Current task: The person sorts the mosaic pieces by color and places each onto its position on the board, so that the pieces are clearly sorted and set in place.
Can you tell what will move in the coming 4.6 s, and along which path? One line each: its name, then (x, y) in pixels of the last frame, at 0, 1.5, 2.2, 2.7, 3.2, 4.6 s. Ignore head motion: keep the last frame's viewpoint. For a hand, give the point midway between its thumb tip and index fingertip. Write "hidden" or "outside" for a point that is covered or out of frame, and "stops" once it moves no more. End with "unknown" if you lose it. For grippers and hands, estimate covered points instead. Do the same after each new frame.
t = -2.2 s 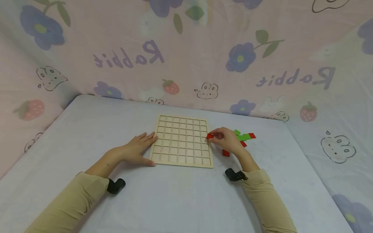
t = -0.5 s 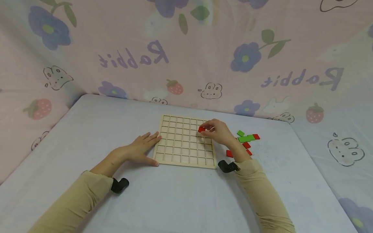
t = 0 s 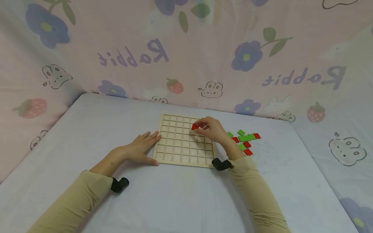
red square mosaic tile: (195, 127) (180, 128) (174, 127) (171, 126) (167, 126) (165, 129)
right hand: (196, 128) (180, 128) (174, 127) (171, 127) (167, 127) (166, 128)

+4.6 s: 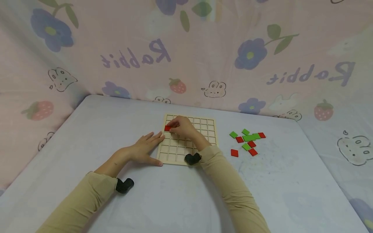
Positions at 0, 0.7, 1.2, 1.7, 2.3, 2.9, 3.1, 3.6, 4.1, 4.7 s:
right hand: (169, 128) (171, 126) (174, 126) (179, 127) (183, 128) (187, 129) (188, 129) (193, 130) (199, 131) (206, 133)

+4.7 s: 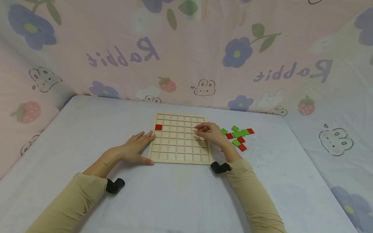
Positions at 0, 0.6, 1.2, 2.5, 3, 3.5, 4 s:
right hand: (197, 131) (202, 132) (208, 134) (220, 142) (223, 144) (226, 148) (226, 150)

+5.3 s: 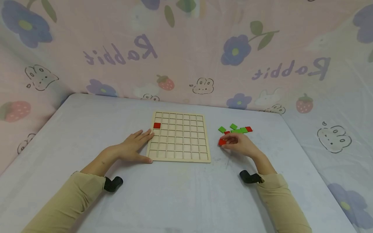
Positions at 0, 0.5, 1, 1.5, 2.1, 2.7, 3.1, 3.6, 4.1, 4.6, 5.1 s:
red square mosaic tile: (222, 142) (221, 140) (217, 137) (211, 136) (205, 132) (198, 130) (194, 128) (189, 126) (183, 125) (177, 126) (172, 125)
right hand: (224, 144) (223, 141) (218, 139) (213, 137) (205, 134) (200, 131) (195, 129) (189, 128) (183, 127) (178, 127) (172, 126)

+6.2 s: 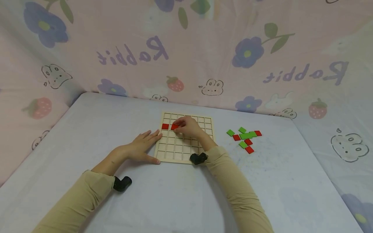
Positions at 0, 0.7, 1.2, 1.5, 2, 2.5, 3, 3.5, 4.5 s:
right hand: (174, 127) (173, 127) (176, 128) (178, 128) (181, 129) (184, 130) (189, 130) (195, 131) (206, 132)

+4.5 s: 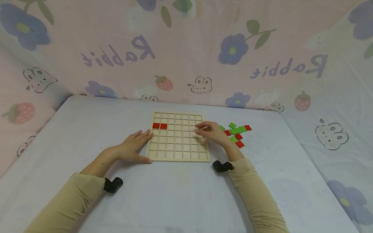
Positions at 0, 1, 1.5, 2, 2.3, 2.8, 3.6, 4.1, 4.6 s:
right hand: (197, 130) (207, 130) (211, 131) (216, 132) (219, 133) (223, 133) (225, 133) stops

